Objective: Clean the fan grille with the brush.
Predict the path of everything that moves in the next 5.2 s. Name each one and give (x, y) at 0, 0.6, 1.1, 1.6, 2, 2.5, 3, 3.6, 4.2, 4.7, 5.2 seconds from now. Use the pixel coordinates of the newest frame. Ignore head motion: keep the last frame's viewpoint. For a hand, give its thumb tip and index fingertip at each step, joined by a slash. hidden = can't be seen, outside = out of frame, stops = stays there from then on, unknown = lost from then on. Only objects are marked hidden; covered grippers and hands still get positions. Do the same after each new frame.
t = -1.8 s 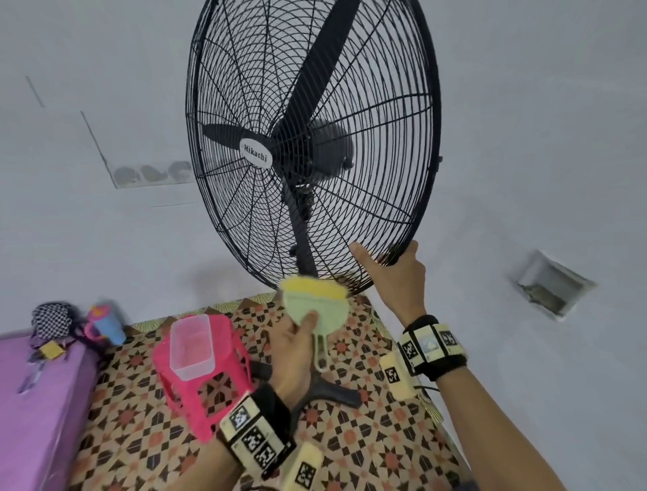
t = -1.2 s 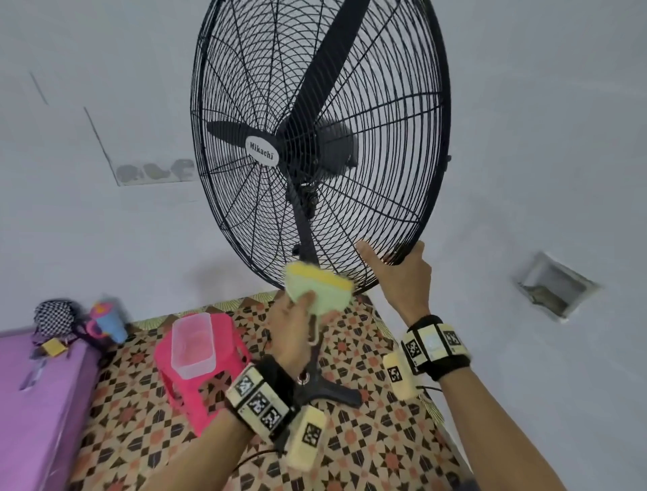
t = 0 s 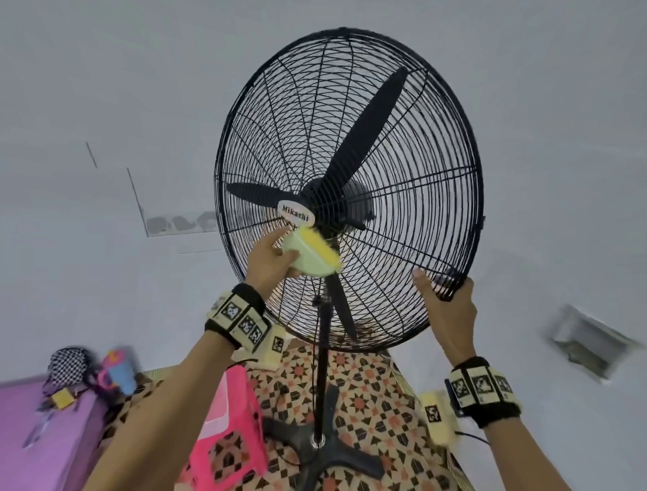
green brush with yellow bristles: (311, 252) (325, 232) (315, 248) (314, 237) (323, 233) (322, 264) (326, 246) (322, 265) (348, 254) (339, 282) (354, 306)
left hand: (298, 252)/(289, 229) (314, 256)/(306, 217) (302, 244)/(301, 249) (299, 233)/(296, 237) (307, 235)/(303, 242) (308, 255)/(305, 263) (313, 247)/(307, 255) (313, 258)/(306, 265) (335, 259)/(330, 264) (331, 278)/(325, 282) (345, 303)/(341, 310)
right hand: (418, 272)/(445, 272) (420, 274)/(447, 272) (436, 237)/(458, 240) (430, 243)/(456, 245) (428, 244)/(454, 246) (428, 244)/(455, 247) (423, 246)/(451, 247) (423, 246)/(454, 248) (419, 248)/(452, 246) (424, 246)/(455, 246) (425, 247)/(455, 246)

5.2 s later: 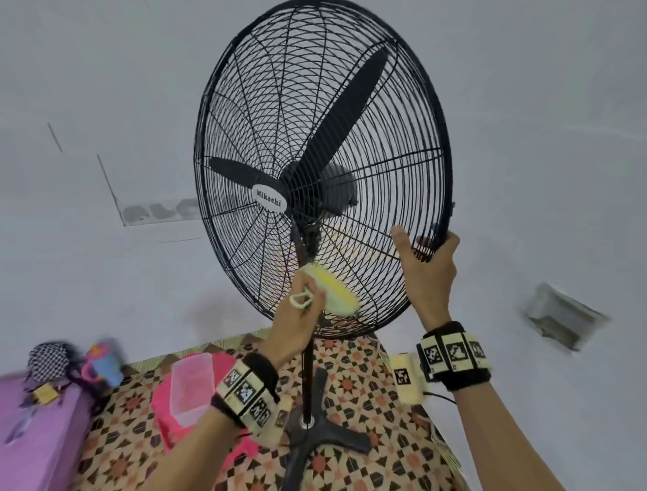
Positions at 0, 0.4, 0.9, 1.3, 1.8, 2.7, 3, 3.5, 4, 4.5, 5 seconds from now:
green brush with yellow bristles: (330, 290) (334, 285) (322, 294) (337, 304) (335, 313) (340, 331) (374, 280) (371, 289) (377, 300) (381, 295) (391, 290)
left hand: (321, 287)/(317, 294) (321, 282)/(319, 289) (311, 292)/(307, 295) (325, 307)/(320, 309) (330, 313)/(321, 316) (356, 351)/(344, 350) (388, 310)/(369, 310) (380, 328)/(363, 325) (400, 342)/(378, 339) (402, 340)/(381, 338) (406, 330)/(388, 329)
right hand: (399, 229)/(430, 227) (395, 230)/(428, 227) (393, 232)/(425, 229) (409, 228)/(427, 225) (416, 227)/(424, 226) (430, 231)/(420, 239) (430, 230)/(419, 239) (433, 229)/(420, 240) (427, 229)/(419, 246) stops

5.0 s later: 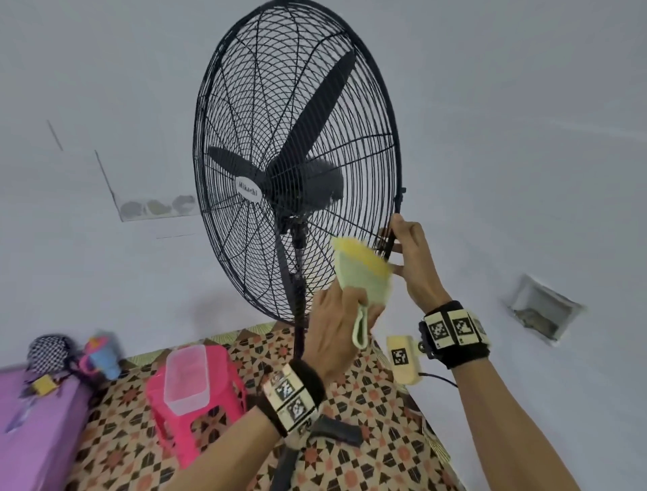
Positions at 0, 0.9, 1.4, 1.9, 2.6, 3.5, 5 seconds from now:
green brush with yellow bristles: (362, 271) (260, 207) (272, 210) (278, 207) (309, 231) (306, 228) (304, 233)
left hand: (375, 308)/(359, 307) (236, 201)/(241, 208) (251, 209)/(255, 213) (254, 212)/(256, 214) (289, 233)/(283, 238) (283, 227)/(284, 233) (297, 236)/(286, 238)
right hand: (398, 214)/(391, 231) (403, 216)/(386, 218) (408, 216)/(388, 216) (405, 219)/(380, 224) (402, 221)/(381, 228) (403, 226)/(382, 232) (400, 228)/(384, 238)

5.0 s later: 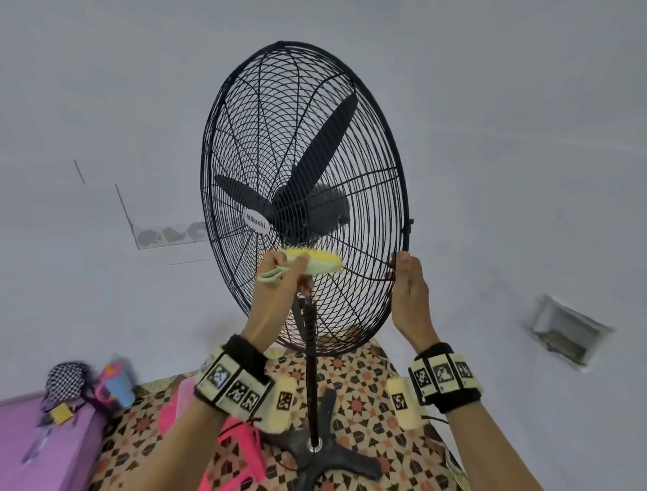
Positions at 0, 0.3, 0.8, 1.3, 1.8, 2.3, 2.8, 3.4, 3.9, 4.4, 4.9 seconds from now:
green brush with yellow bristles: (309, 263) (314, 264) (349, 265) (367, 278) (387, 288) (378, 287) (327, 258) (297, 252) (282, 234) (271, 211) (287, 231)
black pedestal fan: (302, 206) (301, 206) (300, 205) (297, 205) (300, 207) (301, 207) (299, 205) (290, 201) (286, 200) stops
left hand: (302, 267)/(291, 269) (299, 275)/(300, 268) (322, 272)/(337, 262) (340, 287)/(358, 277) (383, 320)/(398, 304) (349, 287)/(371, 278) (305, 267)/(320, 250) (286, 269)/(291, 254) (267, 248)/(277, 238) (257, 236)/(265, 223) (274, 252)/(286, 238)
right hand: (406, 256)/(391, 265) (408, 254)/(391, 264) (410, 251)/(392, 261) (407, 246)/(390, 265) (396, 251)/(382, 268) (407, 247)/(390, 261) (411, 247)/(396, 253) (316, 259)/(320, 247) (355, 221)/(426, 196) (352, 225)/(421, 203) (353, 228)/(422, 205)

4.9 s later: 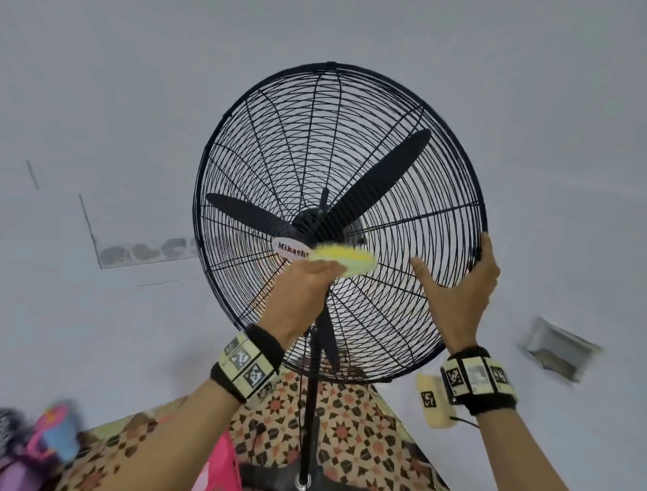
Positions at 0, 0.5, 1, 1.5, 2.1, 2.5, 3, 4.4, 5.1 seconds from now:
green brush with yellow bristles: (342, 261) (347, 255) (347, 251) (359, 234) (372, 254) (374, 258) (379, 268) (413, 272) (417, 283)
black pedestal fan: (333, 226) (334, 228) (333, 226) (342, 225) (351, 226) (352, 227) (354, 228) (353, 232) (348, 230)
left hand: (326, 283)/(342, 269) (326, 279)/(340, 266) (329, 274)/(338, 257) (341, 258)/(352, 241) (348, 263)/(360, 252) (357, 274)/(373, 262) (362, 284)/(378, 271) (382, 267)/(401, 257) (386, 286)/(408, 272)
right hand: (417, 260)/(486, 239) (417, 261)/(486, 240) (449, 220)/(468, 225) (460, 204)/(476, 219) (467, 204)/(478, 223) (467, 210)/(478, 227) (468, 219)/(480, 232) (466, 220)/(479, 230) (497, 227)/(480, 231)

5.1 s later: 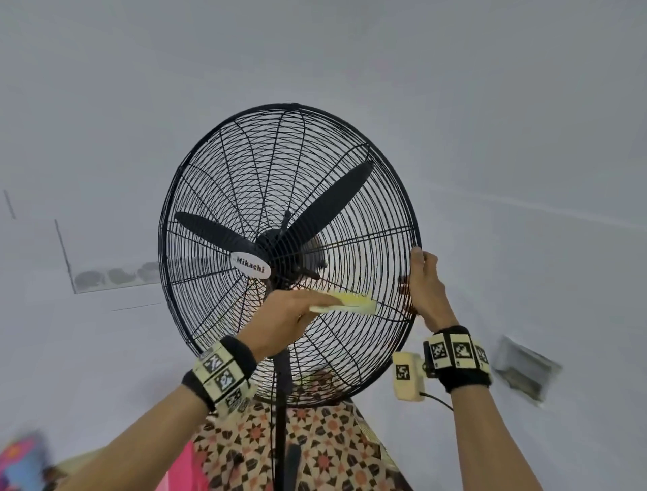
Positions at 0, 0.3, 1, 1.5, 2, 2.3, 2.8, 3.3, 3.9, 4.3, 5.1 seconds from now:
green brush with yellow bristles: (346, 303) (347, 251) (371, 235) (383, 231) (385, 258) (394, 228) (392, 246) (401, 221) (402, 225) (404, 246) (388, 219)
left hand: (317, 307)/(336, 293) (321, 275)/(337, 255) (342, 248)/(351, 234) (358, 248)/(374, 236) (354, 273)/(372, 263) (372, 245)/(389, 233) (389, 280)/(405, 260) (407, 250)/(415, 243) (406, 260)/(414, 249) (414, 282)/(426, 273) (371, 219)/(379, 205)
right hand: (420, 248)/(413, 252) (415, 245)/(397, 256) (411, 240)/(391, 257) (416, 244)/(393, 261) (413, 244)/(392, 267) (416, 248)/(394, 269) (420, 252)/(396, 272) (405, 274)/(392, 280) (406, 273)/(389, 277) (405, 278)/(392, 280) (376, 270)/(411, 245)

